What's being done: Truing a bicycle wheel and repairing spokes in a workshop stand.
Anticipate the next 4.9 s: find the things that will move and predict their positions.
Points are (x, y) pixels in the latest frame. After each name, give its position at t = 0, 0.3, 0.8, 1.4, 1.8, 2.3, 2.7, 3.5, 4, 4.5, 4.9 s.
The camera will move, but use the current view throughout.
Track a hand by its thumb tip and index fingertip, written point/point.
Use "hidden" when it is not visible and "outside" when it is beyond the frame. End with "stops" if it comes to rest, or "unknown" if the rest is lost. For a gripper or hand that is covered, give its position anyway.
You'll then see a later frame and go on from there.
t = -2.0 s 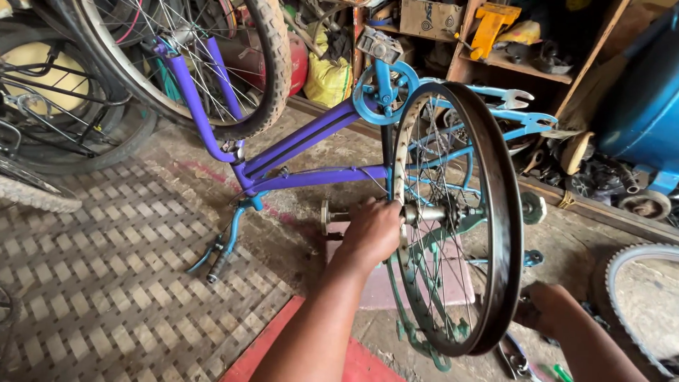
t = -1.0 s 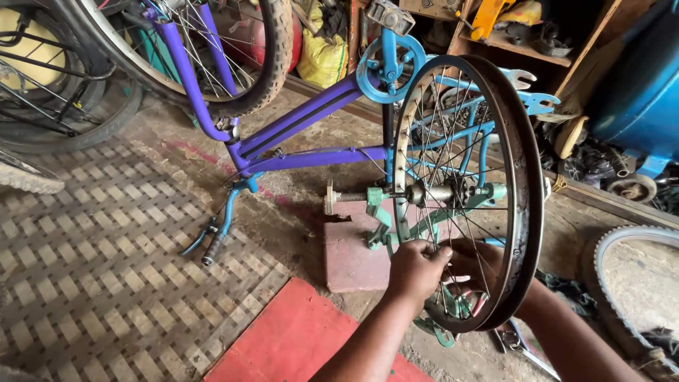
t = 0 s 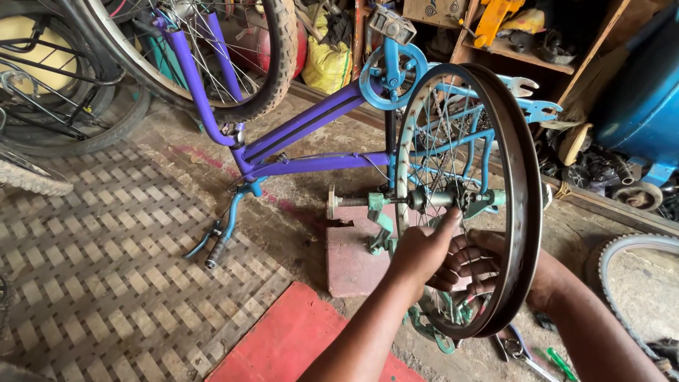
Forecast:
bare spoked bicycle wheel: (462, 199) (463, 198) (464, 203) (464, 207) (462, 204) (461, 203) (445, 198) (410, 199) (407, 196) (418, 183) (412, 186)
green metal truing stand: (390, 233) (390, 233) (390, 233) (390, 233) (390, 233) (390, 233) (453, 213) (486, 199) (490, 199) (508, 186) (495, 187)
left hand: (453, 213)/(453, 252) (459, 248)/(444, 264) (438, 230)/(438, 263) (443, 247)/(427, 256) (454, 260)/(441, 265) (440, 200)/(424, 207) (419, 233)/(399, 168) (381, 203)/(383, 176) (395, 209)/(381, 164) (402, 212)/(397, 135) (396, 205)/(389, 155)
right hand: (476, 237)/(458, 245) (461, 245)/(453, 255) (476, 234)/(461, 241) (473, 233)/(456, 241) (455, 258)/(450, 249) (503, 210)/(502, 194) (496, 204)/(491, 176) (487, 205)/(482, 184) (486, 183)/(484, 170) (489, 173)/(495, 159) (487, 181)/(492, 168)

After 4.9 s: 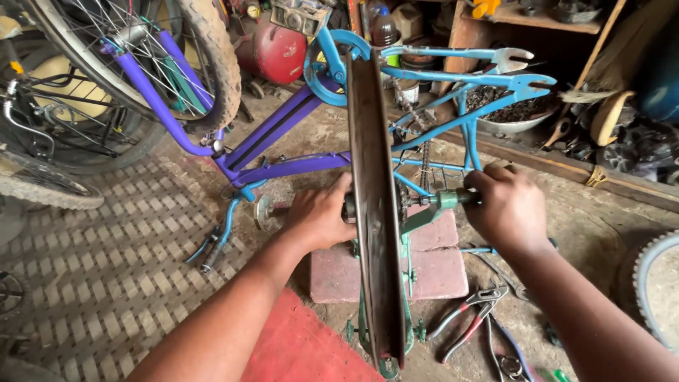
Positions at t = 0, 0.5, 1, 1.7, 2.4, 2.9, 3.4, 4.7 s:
bare spoked bicycle wheel: (376, 206) (375, 208) (379, 207) (386, 208) (394, 209) (393, 209) (391, 212) (394, 218)
green metal truing stand: (406, 229) (404, 232) (411, 227) (415, 228) (430, 222) (430, 224) (424, 227) (423, 231)
left hand: (354, 228)/(347, 174) (353, 241)/(345, 155) (355, 234)/(350, 178) (363, 242)/(359, 173) (377, 239)/(365, 184) (373, 240)/(365, 184) (370, 237)/(366, 184) (367, 239)/(367, 185)
right hand: (461, 198)/(467, 182) (461, 202)/(465, 186) (463, 199)/(466, 186) (457, 213)/(460, 195) (464, 213)/(466, 194) (464, 218)/(465, 199) (488, 184)/(484, 198) (515, 190)/(500, 180)

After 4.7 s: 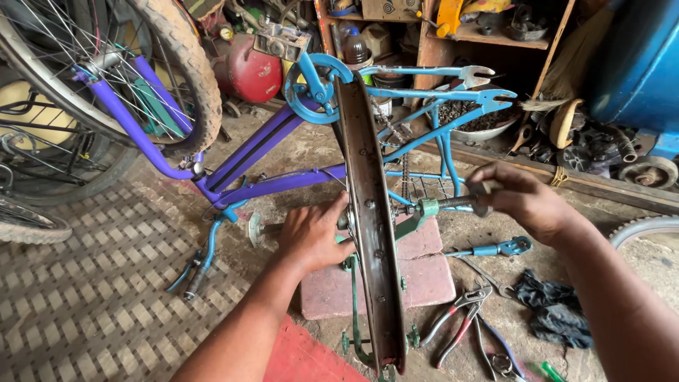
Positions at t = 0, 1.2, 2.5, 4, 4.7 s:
bare spoked bicycle wheel: (372, 221) (374, 221) (332, 276) (127, 310) (185, 324)
green metal truing stand: (401, 231) (389, 254) stops
left hand: (348, 243)/(344, 191) (360, 250)/(352, 195) (281, 213)/(263, 202) (174, 301)/(142, 307) (218, 308)/(207, 308)
right hand: (483, 185)/(468, 177) (451, 113)/(425, 132) (376, 191)/(388, 149) (230, 297)/(242, 223) (386, 289)/(392, 239)

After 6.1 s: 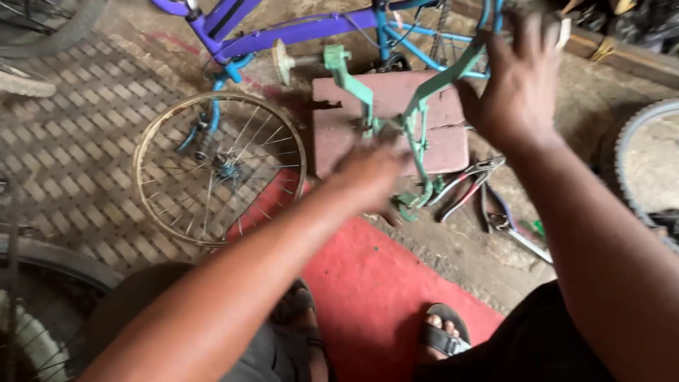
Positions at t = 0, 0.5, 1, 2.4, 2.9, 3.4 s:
green metal truing stand: (401, 125) (399, 126) (396, 128) (392, 138) stops
left hand: (393, 225)/(413, 147) (419, 209)/(430, 184) (409, 235)/(423, 186) (397, 226)/(414, 187) (402, 220)/(414, 195) (402, 219)/(411, 201)
right hand: (460, 90)/(484, 37) (453, 95)/(481, 39) (447, 122)/(458, 119) (418, 166)/(418, 166) (426, 153)/(423, 149) (427, 147)/(422, 147)

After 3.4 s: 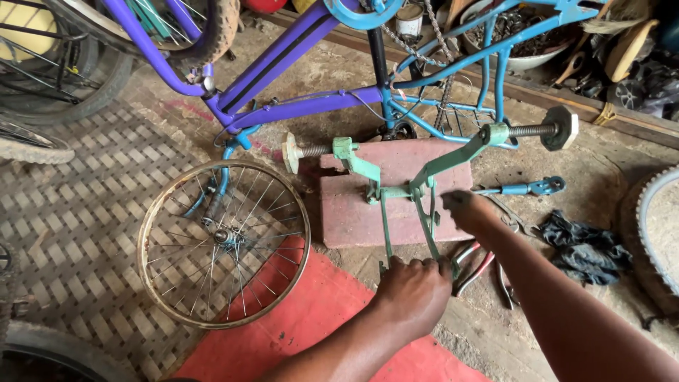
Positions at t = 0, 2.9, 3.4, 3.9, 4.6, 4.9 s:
green metal truing stand: (403, 192) (432, 170) (426, 170) (436, 180) (413, 193) (417, 197)
left hand: (425, 293)/(433, 270) (435, 184)/(436, 143) (431, 183)/(433, 137) (451, 207)/(438, 142) (309, 124)/(303, 133) (304, 126)/(290, 138)

